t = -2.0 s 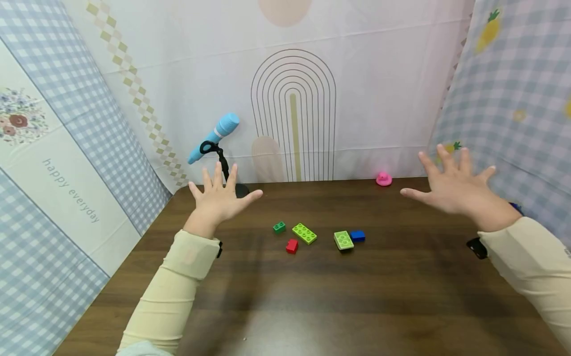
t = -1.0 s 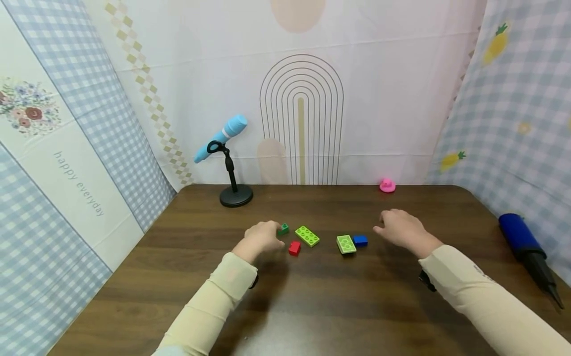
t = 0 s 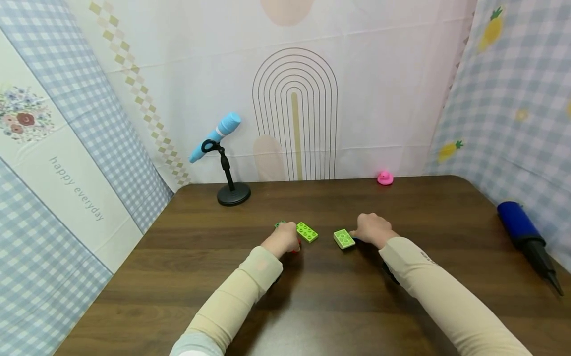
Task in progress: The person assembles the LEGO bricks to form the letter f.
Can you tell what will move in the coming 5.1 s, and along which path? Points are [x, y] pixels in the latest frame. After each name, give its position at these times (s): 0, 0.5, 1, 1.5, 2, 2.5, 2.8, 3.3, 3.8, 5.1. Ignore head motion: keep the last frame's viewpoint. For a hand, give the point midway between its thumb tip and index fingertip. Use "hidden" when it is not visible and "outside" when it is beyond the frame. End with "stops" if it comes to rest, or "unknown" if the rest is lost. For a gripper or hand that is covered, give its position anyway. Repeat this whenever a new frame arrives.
small red brick: [296, 249] [300, 250] [305, 250] [313, 254] [314, 254] [317, 260] [318, 261] [317, 261] [317, 261] [309, 262]
small blue brick: [355, 237] [354, 235] [353, 229] [336, 238] [321, 245] [316, 247] [316, 246] [316, 247] [315, 249] [308, 250]
left hand: [297, 245] [307, 247] [306, 251] [314, 259] [316, 259] [316, 258] [317, 257] [316, 256] [315, 257] [309, 256]
right hand: [358, 235] [359, 235] [355, 232] [338, 239] [322, 248] [317, 251] [317, 251] [317, 252] [317, 254] [316, 236]

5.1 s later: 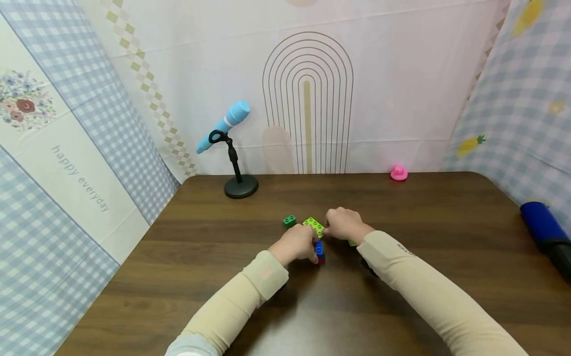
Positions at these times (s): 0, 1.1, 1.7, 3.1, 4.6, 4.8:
flat lime green plate: [314, 226] [326, 223] [338, 235] [330, 244] stops
right hand: [327, 234] [334, 227] [344, 239] [335, 248] [339, 241] [346, 233]

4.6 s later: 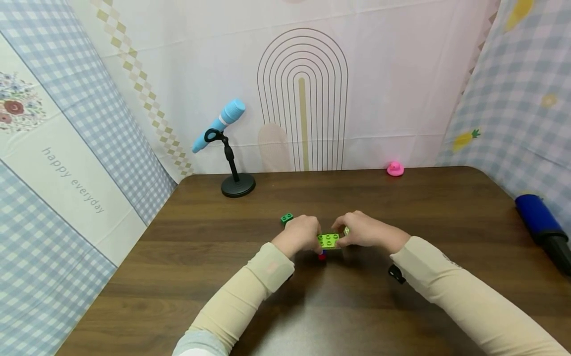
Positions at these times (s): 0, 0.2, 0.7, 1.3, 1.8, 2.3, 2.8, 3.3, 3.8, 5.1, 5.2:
small red brick: [321, 257] [321, 257] [321, 258] [307, 261] [286, 260] [284, 260] [284, 260] [291, 261] [302, 261] [315, 263] [315, 264]
small blue brick: [322, 252] [322, 252] [321, 253] [308, 256] [287, 255] [285, 256] [285, 256] [292, 256] [303, 256] [317, 259] [317, 258]
flat lime green plate: [327, 240] [329, 241] [328, 242] [313, 244] [289, 243] [289, 244] [289, 244] [295, 244] [307, 245] [321, 247] [321, 248]
small dark green brick: [286, 219] [286, 219] [286, 219] [286, 219] [286, 219] [286, 219] [286, 219] [302, 233] hidden [323, 227] [320, 233]
left hand: [322, 248] [322, 248] [320, 249] [306, 250] [285, 250] [285, 250] [285, 251] [291, 251] [302, 251] [316, 251] [316, 251]
right hand: [336, 238] [343, 230] [350, 226] [347, 226] [336, 227] [310, 224] [289, 221] [306, 233] [327, 246] [324, 229] [320, 233]

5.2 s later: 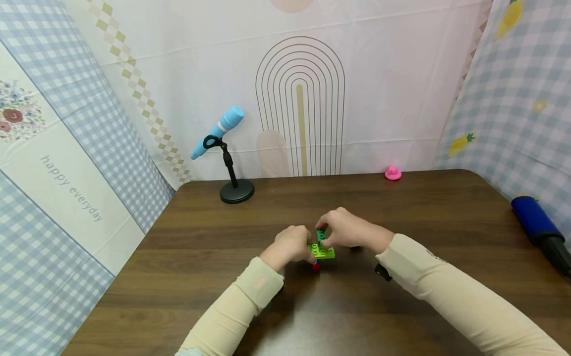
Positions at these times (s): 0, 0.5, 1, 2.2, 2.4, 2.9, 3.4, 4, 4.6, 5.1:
small dark green brick: [321, 236] [315, 245] stops
pale green curved brick: [354, 237] [354, 237] [354, 237] [354, 237] [354, 237] [351, 240] [360, 242] [363, 242] [365, 244] [359, 237]
right hand: [320, 237] [314, 247] [315, 248] [327, 223] [344, 228] [351, 238] [358, 239] stops

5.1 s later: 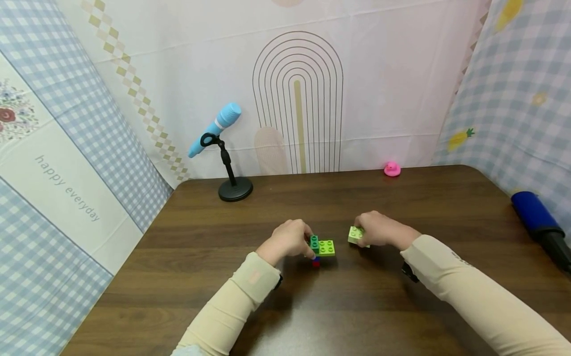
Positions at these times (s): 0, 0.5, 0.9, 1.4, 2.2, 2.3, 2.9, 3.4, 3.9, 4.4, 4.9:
pale green curved brick: [358, 235] [344, 231] [334, 231] [324, 234] [317, 237] [317, 237] [319, 236] [319, 237] [318, 236] [319, 236] [322, 238]
right hand: [359, 236] [345, 232] [335, 234] [325, 237] [319, 240] [319, 240] [320, 240] [321, 241] [321, 242] [321, 241] [328, 247]

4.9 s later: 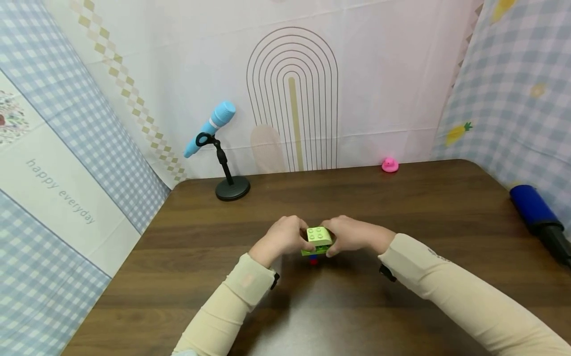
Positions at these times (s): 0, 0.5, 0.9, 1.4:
small red brick: [313, 262] [315, 260] [320, 258] [328, 251]
small blue brick: [313, 258] [315, 256] [320, 249] [327, 240]
flat lime green plate: [315, 252] [318, 248] [323, 240] [329, 233]
pale green curved brick: [319, 236] [320, 234] [325, 224] [332, 220]
right hand: [325, 246] [329, 246] [336, 242] [342, 237]

